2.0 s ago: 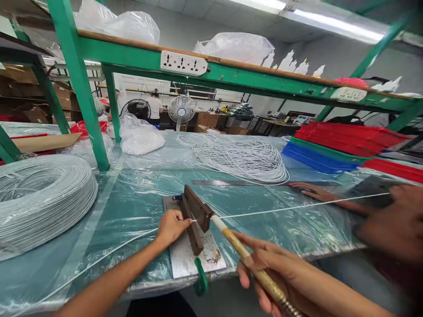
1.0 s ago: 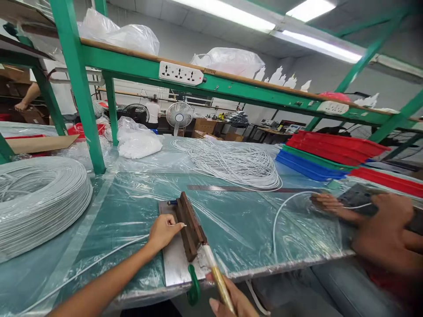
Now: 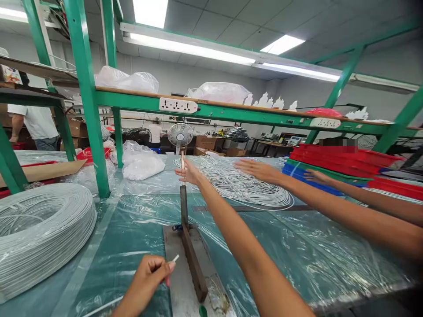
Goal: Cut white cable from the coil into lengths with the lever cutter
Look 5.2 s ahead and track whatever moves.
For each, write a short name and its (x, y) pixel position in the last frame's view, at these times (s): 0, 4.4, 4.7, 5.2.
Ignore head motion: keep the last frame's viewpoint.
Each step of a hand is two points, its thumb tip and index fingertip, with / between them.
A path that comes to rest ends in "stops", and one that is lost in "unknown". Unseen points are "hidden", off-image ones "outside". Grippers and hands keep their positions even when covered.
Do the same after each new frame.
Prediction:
white cable: (167, 267) (168, 263) (181, 266) (190, 257)
left hand: (175, 258)/(165, 285) (180, 259)/(179, 273) (177, 265)/(179, 275) (194, 252)/(176, 258)

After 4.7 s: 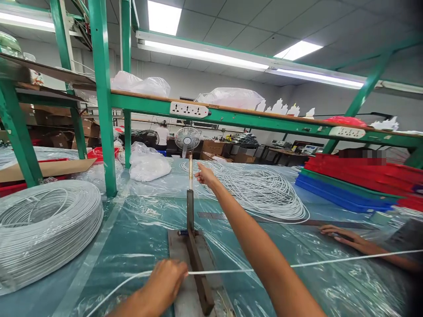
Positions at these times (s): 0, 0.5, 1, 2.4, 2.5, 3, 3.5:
cutter lever with brass-colored handle: (191, 179) (194, 178) (225, 237) (235, 268) (235, 269) (195, 179) (191, 181)
white cable: (186, 273) (196, 265) (194, 263) (180, 247) (180, 246) (176, 255) (144, 223)
left hand: (182, 272)/(184, 282) (201, 260)/(181, 264) (195, 261)/(183, 266) (188, 242)/(179, 255) (187, 242)/(180, 255) (182, 249)/(183, 268) (146, 214)/(153, 233)
right hand: (198, 163)/(193, 167) (197, 156)/(192, 167) (240, 236)/(227, 232) unknown

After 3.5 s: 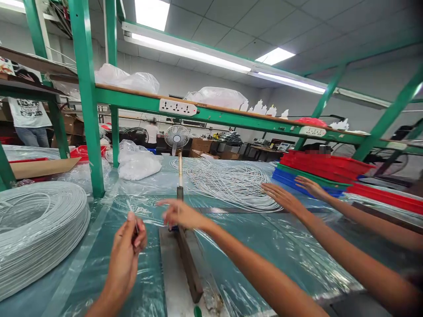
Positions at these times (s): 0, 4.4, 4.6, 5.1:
white cable: (134, 222) (188, 258) (188, 259) (187, 255)
left hand: (137, 213)/(144, 231) (187, 254)/(182, 268) (192, 253)/(181, 271) (193, 249)/(174, 261)
right hand: (164, 215)/(158, 203) (170, 193)/(168, 203) (189, 161)/(185, 166) (185, 155)/(180, 164)

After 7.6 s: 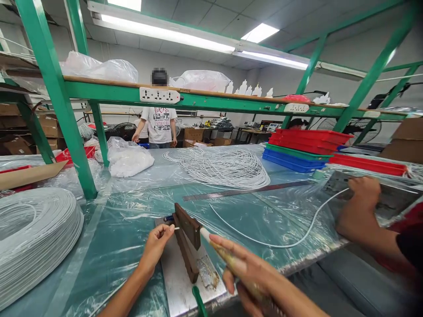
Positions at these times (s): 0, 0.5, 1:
cutter lever with brass-colored handle: (214, 243) (177, 166) (171, 169)
white cable: (169, 231) (164, 236) (135, 224)
left hand: (175, 224)/(169, 238) (167, 230)/(169, 249) (136, 217)/(142, 236)
right hand: (230, 256)/(212, 238) (183, 138)/(172, 151) (158, 177)/(155, 171)

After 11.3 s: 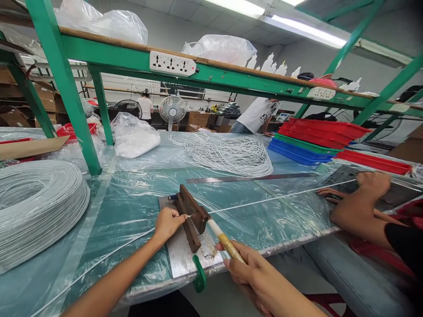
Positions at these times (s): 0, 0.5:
white cable: (185, 217) (174, 206)
left hand: (187, 214)/(174, 224) (182, 199)/(176, 214)
right hand: (221, 259)/(214, 246) (237, 240)/(218, 217)

